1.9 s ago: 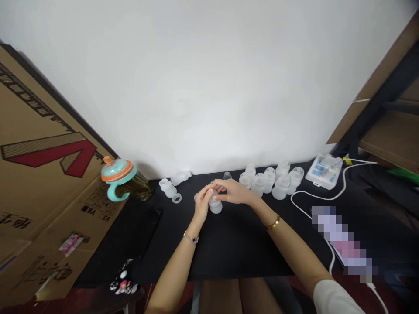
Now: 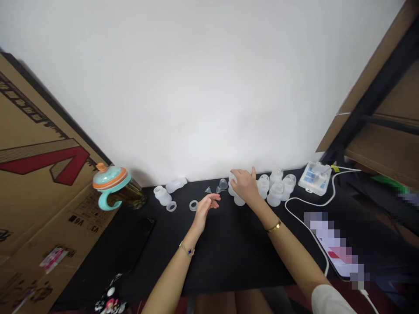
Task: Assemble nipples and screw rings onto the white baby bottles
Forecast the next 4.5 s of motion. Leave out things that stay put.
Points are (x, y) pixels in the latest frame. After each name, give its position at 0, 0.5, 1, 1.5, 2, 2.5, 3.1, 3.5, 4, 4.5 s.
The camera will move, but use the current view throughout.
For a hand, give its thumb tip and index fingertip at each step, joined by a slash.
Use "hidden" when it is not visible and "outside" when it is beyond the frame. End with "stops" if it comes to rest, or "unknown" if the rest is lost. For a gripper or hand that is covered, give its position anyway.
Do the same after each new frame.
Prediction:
translucent white screw ring: (194, 206) (194, 206) (194, 206) (194, 206) (194, 206) (193, 205) (204, 198) (212, 204) (212, 204) (212, 199)
left hand: (210, 197)/(218, 196) (229, 213)/(229, 213) (211, 208)/(211, 214) (213, 213)/(213, 217) (210, 208)/(209, 206) (201, 205)/(191, 202) (206, 200)/(202, 196) (212, 207)/(211, 200) (215, 207)/(218, 196) (214, 202)/(211, 188)
right hand: (235, 178)/(230, 173) (233, 176)/(229, 169) (215, 205)/(214, 207) (216, 209)/(216, 211) (216, 210)/(215, 211) (219, 209)/(217, 211) (215, 201)/(213, 200) (210, 204)/(211, 203) (215, 198)/(213, 200) (214, 198)/(213, 198)

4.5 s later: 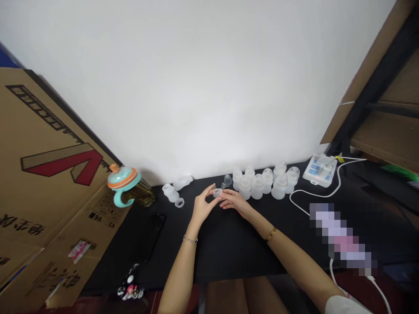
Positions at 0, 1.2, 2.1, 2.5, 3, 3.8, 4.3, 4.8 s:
clear silicone nipple: (214, 186) (214, 186) (213, 188) (206, 191) (206, 188) (211, 188) (213, 193) (217, 193)
left hand: (220, 197)/(216, 184) (213, 191)/(214, 189) (212, 193)/(214, 189) (207, 193)/(206, 189) (209, 188)/(207, 188) (210, 189)/(210, 186) (217, 196)/(215, 191) (219, 198)/(216, 190)
right hand: (219, 193)/(218, 194) (220, 193)/(220, 193) (217, 204)/(218, 199) (218, 201)/(219, 197) (219, 196)/(219, 190) (222, 189)/(222, 193) (221, 194)/(220, 185) (218, 198)/(218, 188)

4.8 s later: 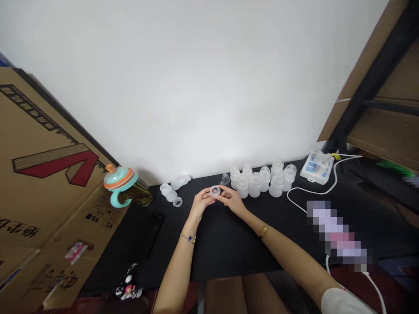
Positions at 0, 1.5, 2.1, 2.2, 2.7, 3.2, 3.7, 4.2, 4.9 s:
left hand: (216, 196)/(214, 189) (209, 189)/(211, 188) stops

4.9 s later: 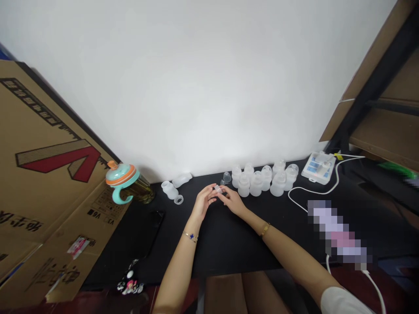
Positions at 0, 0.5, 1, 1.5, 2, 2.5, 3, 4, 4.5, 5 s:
left hand: (213, 187)/(216, 184) (215, 189)/(216, 187) (218, 192)/(216, 187) (218, 190)/(218, 188) (216, 189)/(214, 187) (217, 190)/(216, 188) (216, 189)/(217, 189) (219, 193)/(219, 190) (222, 194)/(221, 189) (222, 194)/(221, 189)
right hand: (218, 195)/(216, 189) (221, 191)/(220, 200) (220, 191)/(218, 198) (221, 190)/(218, 196) (221, 189)/(219, 196) (221, 189)/(220, 196) (223, 188)/(221, 195) (220, 193)/(219, 190) (223, 190)/(221, 190) (223, 190)/(222, 190)

